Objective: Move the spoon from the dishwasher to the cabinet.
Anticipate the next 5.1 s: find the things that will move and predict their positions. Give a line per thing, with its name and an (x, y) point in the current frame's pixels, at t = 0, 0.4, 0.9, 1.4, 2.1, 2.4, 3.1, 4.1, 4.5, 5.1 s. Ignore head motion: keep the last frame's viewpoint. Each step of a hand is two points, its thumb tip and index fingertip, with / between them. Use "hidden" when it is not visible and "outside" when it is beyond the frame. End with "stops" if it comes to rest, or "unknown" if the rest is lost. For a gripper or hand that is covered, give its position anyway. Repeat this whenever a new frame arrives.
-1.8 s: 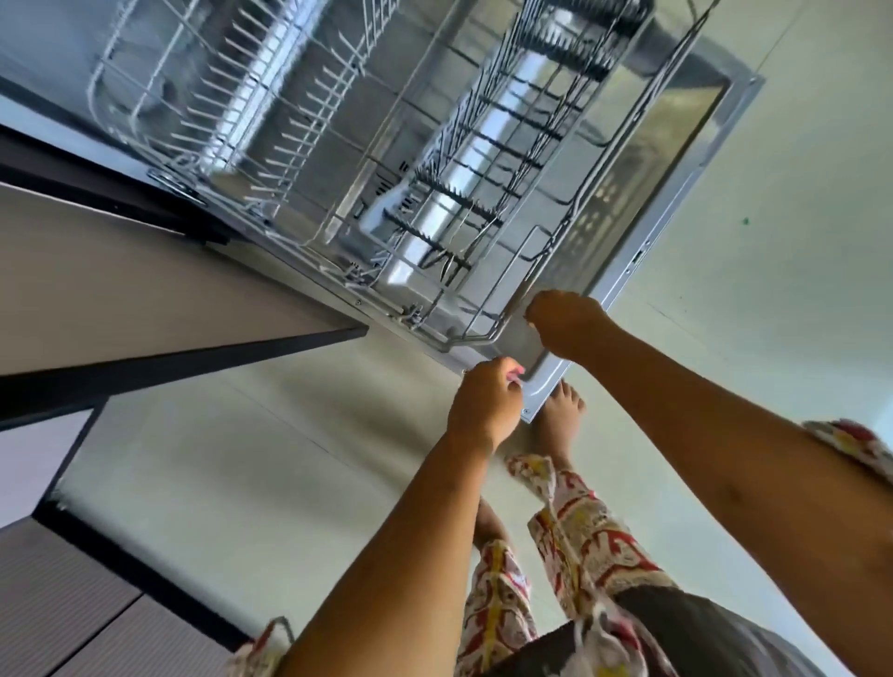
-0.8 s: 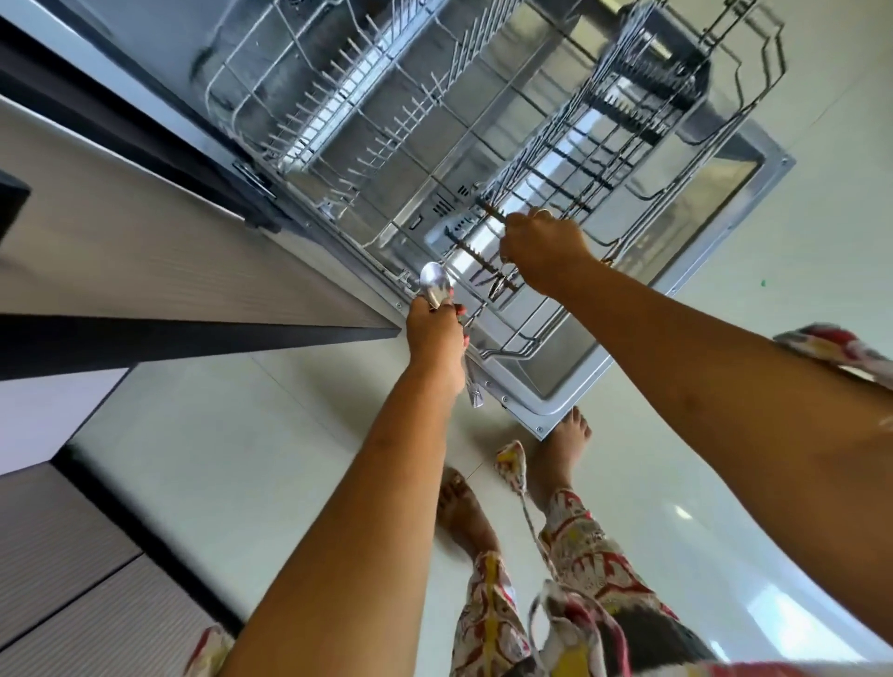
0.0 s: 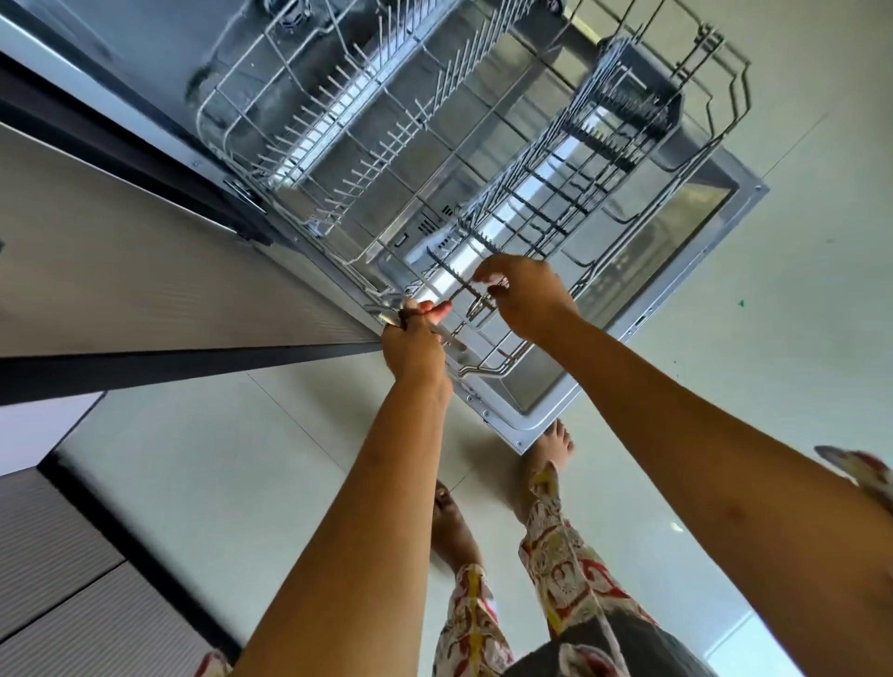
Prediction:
large steel spoon: (423, 342) (410, 356) (381, 438) (243, 571) (46, 658) outside outside outside outside outside
small steel spoon: hidden hidden (390, 398) (231, 522) (48, 645) outside outside outside outside outside
small steel spoon: hidden (480, 302) (413, 412) (245, 511) (38, 640) outside outside outside outside outside
left hand: (418, 307)/(433, 306) (408, 338)/(426, 326) (382, 415)/(393, 413) (212, 565)/(212, 546) outside outside outside outside outside outside
right hand: (497, 287)/(474, 270) (508, 286)/(488, 276) (400, 422)/(388, 426) (182, 558)/(193, 560) outside outside outside outside outside outside

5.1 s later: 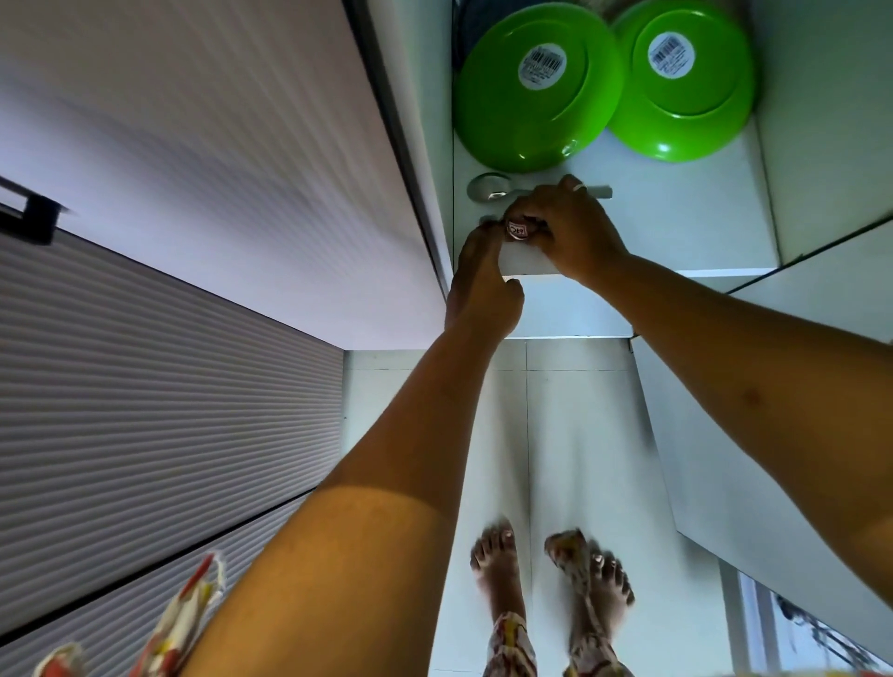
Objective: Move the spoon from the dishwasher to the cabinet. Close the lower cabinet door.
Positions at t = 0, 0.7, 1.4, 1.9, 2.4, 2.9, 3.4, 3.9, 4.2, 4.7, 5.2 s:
small steel spoon: (527, 229) (550, 243) (536, 233) (515, 243) (512, 250) (519, 245) (532, 250) (532, 250) (532, 250) (532, 250) hidden
cabinet door with black handle: (767, 447) (767, 447) (767, 447) (767, 447) (767, 447) (767, 447) (767, 447) (767, 447) (767, 447) outside (892, 401)
left hand: (504, 280)/(503, 216) (496, 298)/(501, 210) (513, 307)/(489, 225) (512, 312)/(487, 236) (497, 322)/(491, 241) (498, 318)/(491, 225) (565, 352)/(515, 267) (746, 517)/(698, 414) outside unknown
right hand: (520, 231)/(509, 221) (561, 229)/(534, 215) (563, 243)/(549, 221) (515, 254)/(505, 236) (512, 243)/(502, 246) (533, 234)/(529, 222) (573, 297)/(578, 270) (777, 463)/(794, 407) outside unknown

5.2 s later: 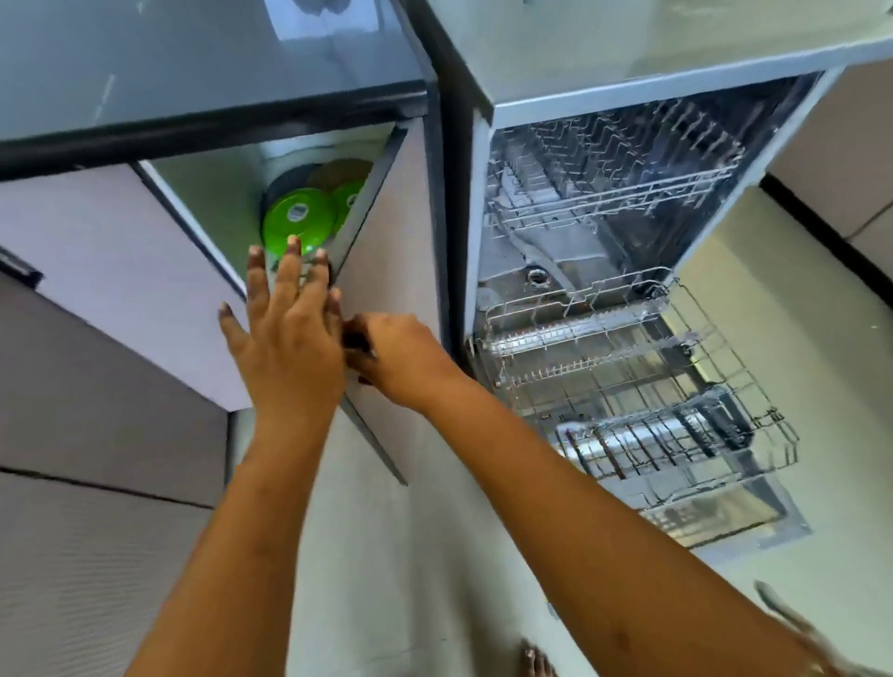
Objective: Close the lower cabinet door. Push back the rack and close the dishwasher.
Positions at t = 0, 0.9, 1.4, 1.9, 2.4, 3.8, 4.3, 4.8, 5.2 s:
cabinet door with black handle: (391, 286) (349, 233) (365, 236) (408, 314) stops
wire dishwasher rack with tines: (628, 391) (628, 391) (628, 391) (628, 391) (628, 391) (569, 290) (548, 267) (530, 256) (509, 268)
left hand: (327, 293)/(316, 259) (165, 235)/(160, 198) (184, 201)/(178, 185) (281, 307)/(247, 260) (599, 467)/(596, 430) (554, 396)/(561, 359) (532, 355)/(538, 315) (523, 336)/(528, 297) (545, 359)/(536, 321)
right hand: (345, 354)/(345, 343) (182, 227)/(190, 234) (185, 193)/(186, 218) (311, 295)/(327, 290) (676, 495)/(700, 504) (610, 334)/(607, 341) unknown

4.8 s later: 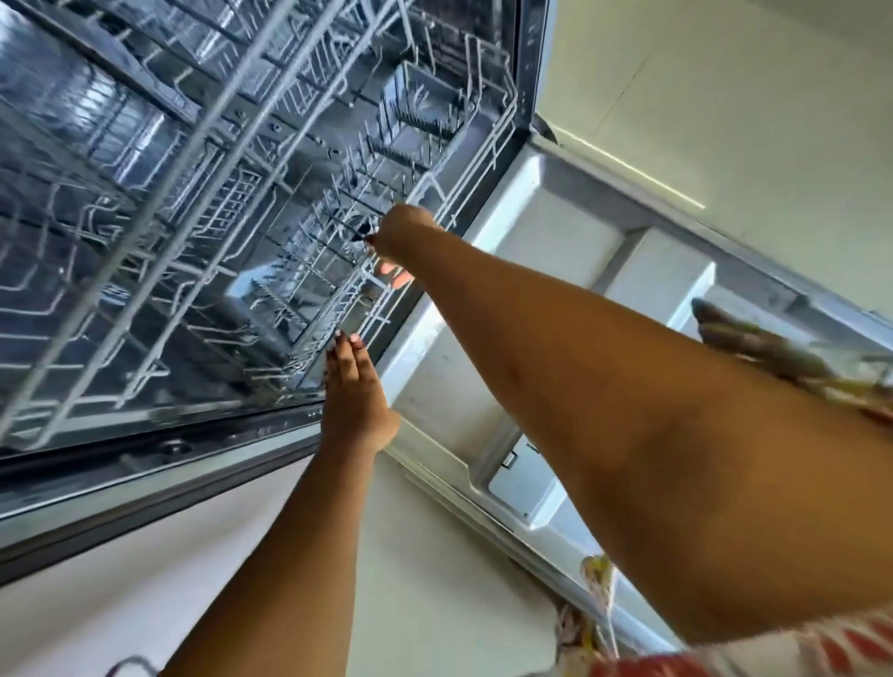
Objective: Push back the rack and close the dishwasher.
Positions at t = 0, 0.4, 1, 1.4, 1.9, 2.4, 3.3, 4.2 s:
wire dishwasher rack with tines: (314, 202) (305, 237) (305, 237) (305, 237) (305, 237) (305, 237) hidden hidden
steel dishwasher door: (614, 363) (614, 363) (614, 363) (579, 383) (592, 381) (668, 388) (537, 241) (378, 174)
left hand: (387, 404)/(343, 336) (444, 425)/(386, 373) (693, 603)/(633, 545) (792, 626)/(745, 560) (823, 625)/(774, 552) outside unknown
right hand: (368, 240)/(374, 245) (458, 286)/(486, 292) (820, 481)/(843, 474) (828, 522)/(766, 527) (870, 509)/(789, 529) outside unknown

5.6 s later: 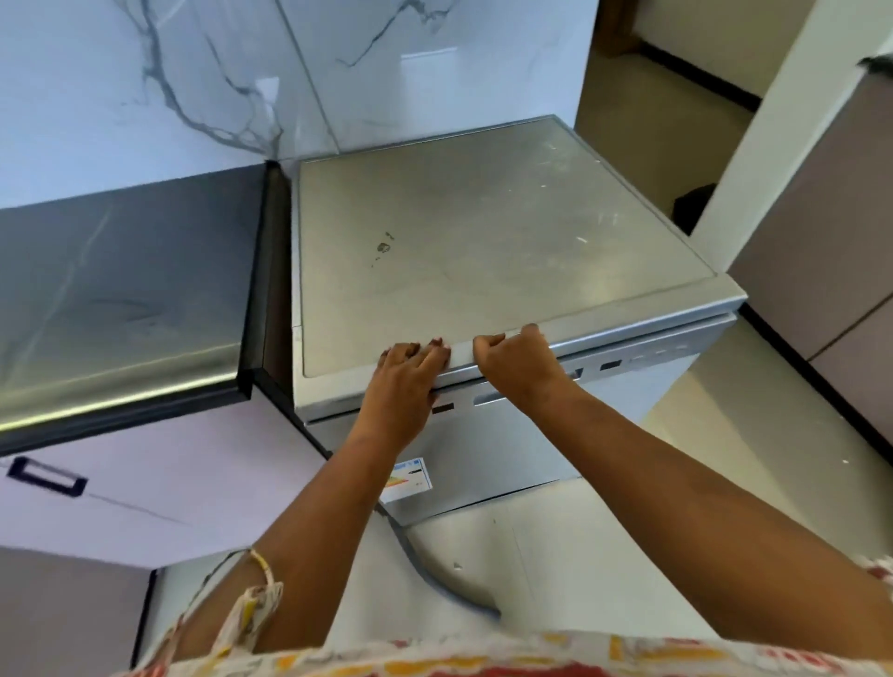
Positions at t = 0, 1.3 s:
steel dishwasher door: (516, 426) (535, 423)
left hand: (432, 393)/(441, 347) (422, 429)/(433, 366)

